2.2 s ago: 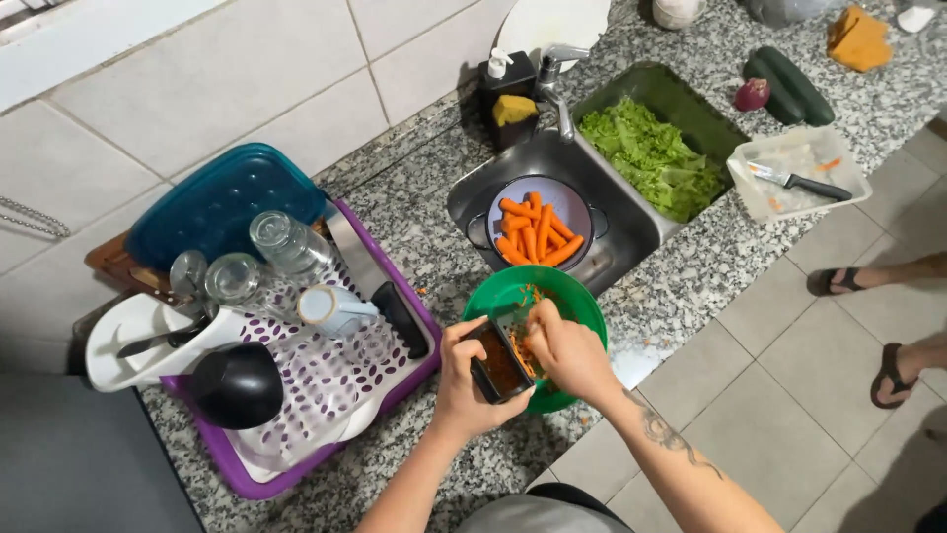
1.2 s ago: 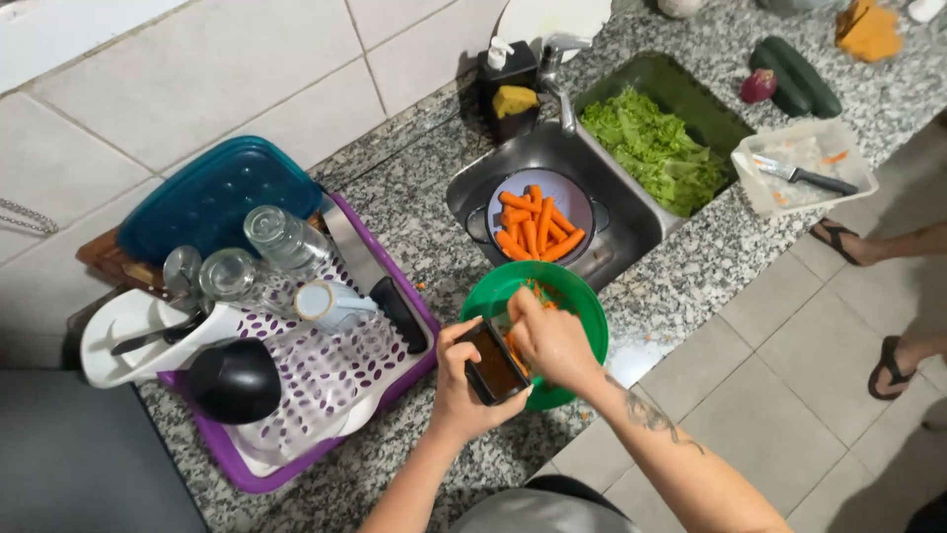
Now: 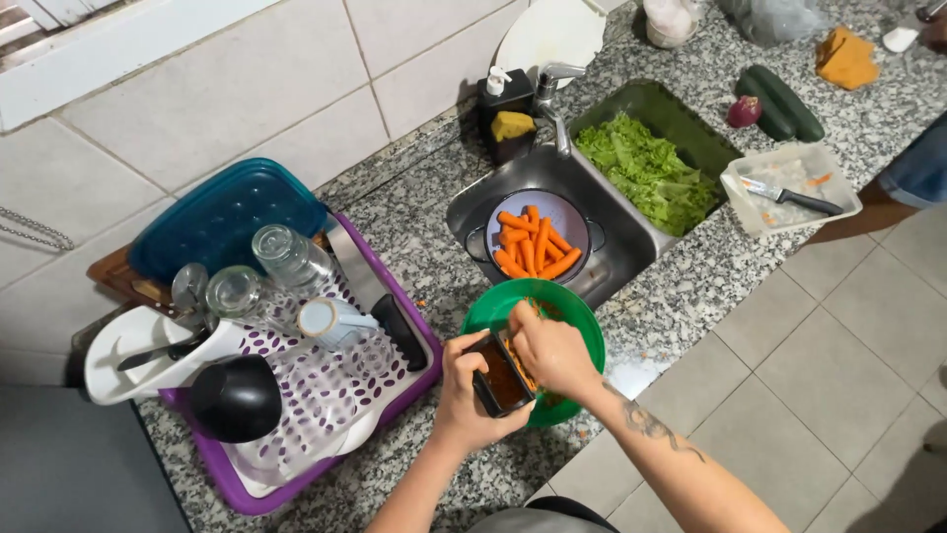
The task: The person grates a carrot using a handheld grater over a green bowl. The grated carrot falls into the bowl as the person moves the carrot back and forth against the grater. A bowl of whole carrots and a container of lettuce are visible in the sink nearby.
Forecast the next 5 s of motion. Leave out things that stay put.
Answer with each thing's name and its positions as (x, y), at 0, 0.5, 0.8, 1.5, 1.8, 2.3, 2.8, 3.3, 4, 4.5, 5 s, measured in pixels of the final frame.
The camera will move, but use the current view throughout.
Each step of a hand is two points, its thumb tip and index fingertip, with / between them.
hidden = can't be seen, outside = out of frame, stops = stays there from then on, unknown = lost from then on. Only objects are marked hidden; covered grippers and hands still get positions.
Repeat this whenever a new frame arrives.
metal box grater with black handle: (506, 367) (513, 371) (521, 365) (519, 369) (521, 365) (516, 365) (515, 372) (518, 362) (524, 363) stops
short carrot piece: (516, 343) (535, 348) (548, 365) (545, 362) (551, 348) (539, 353) (543, 346) (545, 333) (545, 339) (554, 338) (553, 340)
left hand: (528, 401)/(486, 365) (535, 401)/(492, 363) (539, 402)/(497, 362) (536, 406)/(490, 370) (539, 406)/(493, 369) (543, 398)/(497, 363) (535, 402)/(492, 370) (536, 398)/(495, 367) (544, 397)/(504, 358) stops
right hand: (521, 325)/(524, 330) (531, 324)/(541, 330) (549, 363)/(539, 357) (547, 358)/(557, 370) (547, 347)/(555, 358) (540, 345)/(546, 355) (538, 338)/(547, 352) (539, 334)/(543, 350) (543, 332)/(543, 341) (549, 329)/(551, 341) (548, 338)/(550, 352)

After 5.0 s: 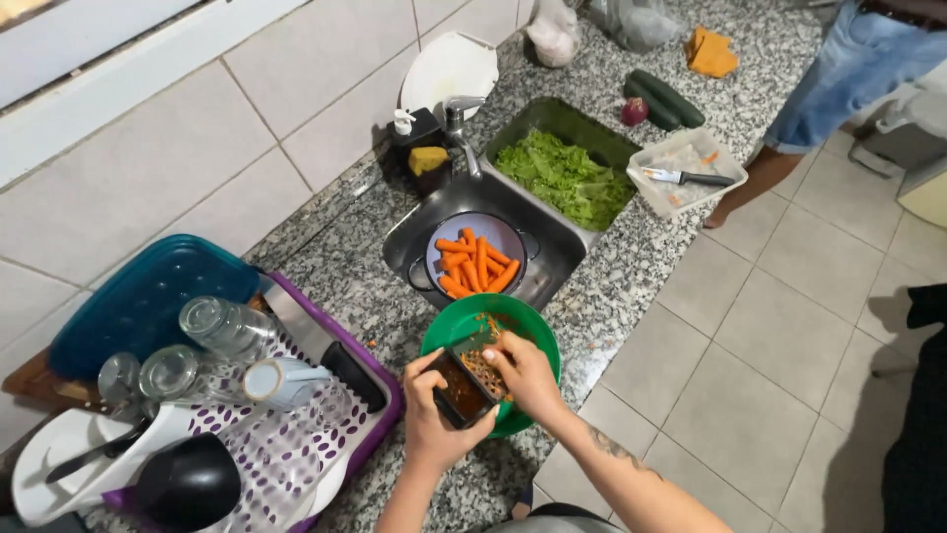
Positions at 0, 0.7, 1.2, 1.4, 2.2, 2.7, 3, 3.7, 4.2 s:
short carrot piece: (491, 354) (484, 368) (491, 361) (499, 359) (511, 373) (506, 361) (503, 359) (504, 361) (504, 371)
right hand: (486, 352)/(492, 366) (486, 358)/(500, 374) (487, 361)/(498, 379) (494, 355)/(505, 371) (516, 374)/(508, 364) (500, 360)/(511, 372) (495, 363)/(503, 377) (497, 359)/(506, 374) (495, 368)/(503, 377)

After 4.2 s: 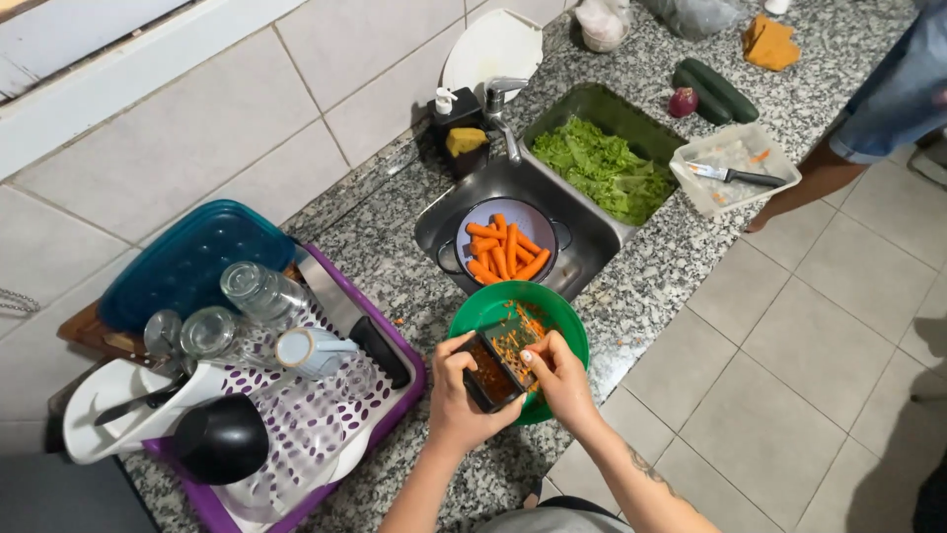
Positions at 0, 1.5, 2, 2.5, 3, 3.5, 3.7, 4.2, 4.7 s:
short carrot piece: (533, 355) (521, 352) (523, 352) (520, 351) (532, 351) (546, 329) hidden hidden hidden
right hand: (523, 352)/(531, 362) (519, 346)/(525, 353) (520, 344)/(528, 351) (517, 342)/(529, 357) (530, 350)/(533, 359) (546, 330)/(545, 325) (545, 274)/(537, 266) (551, 259)/(544, 249) (538, 265)/(536, 249)

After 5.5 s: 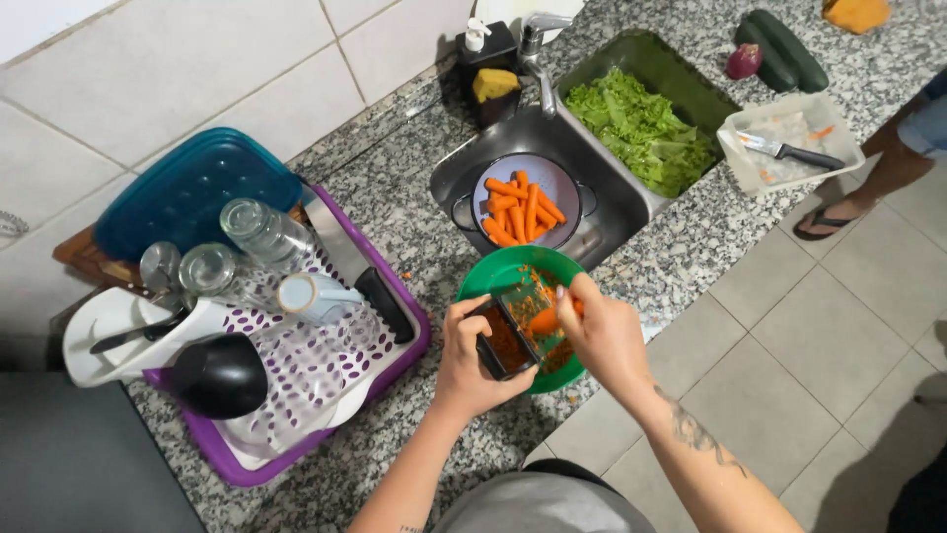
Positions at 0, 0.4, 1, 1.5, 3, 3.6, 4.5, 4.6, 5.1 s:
peeled carrot: (552, 317) (545, 300) (540, 295) (531, 298) (548, 306) (546, 307) (554, 303) (559, 310) (542, 298)

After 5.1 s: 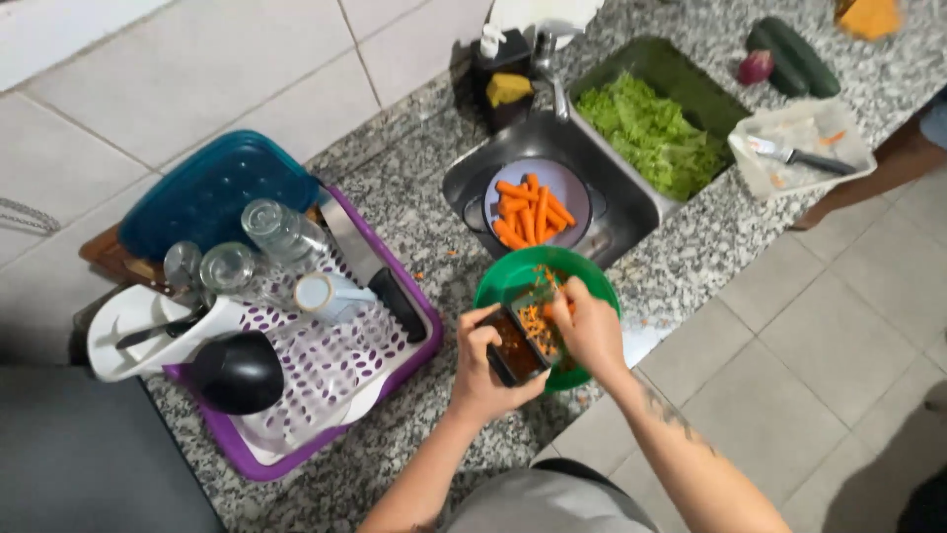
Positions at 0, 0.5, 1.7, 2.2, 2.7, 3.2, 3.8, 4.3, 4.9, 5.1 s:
right hand: (556, 304)/(571, 318) (551, 302)/(567, 320) (550, 302)/(559, 313) (560, 299)/(574, 315) (554, 309)/(570, 329) (557, 305)/(559, 298) (553, 304)/(554, 300) (556, 296)/(559, 296) (555, 307)/(555, 300) (548, 314)/(547, 302)

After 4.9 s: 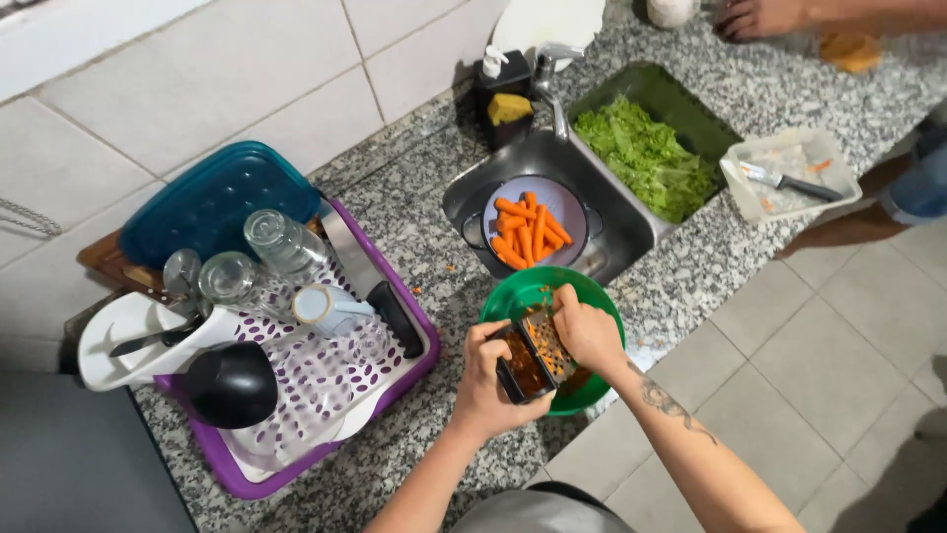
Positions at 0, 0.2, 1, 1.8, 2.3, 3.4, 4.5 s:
peeled carrot: (558, 317) (545, 317) (568, 318) (569, 306) (571, 349) (562, 336) (552, 340)
right hand: (555, 312)/(555, 304) (548, 319)/(548, 306) (564, 337)/(563, 334) (576, 310)/(572, 304) (572, 339)/(574, 338) (559, 338)/(557, 330) (548, 335)/(549, 328)

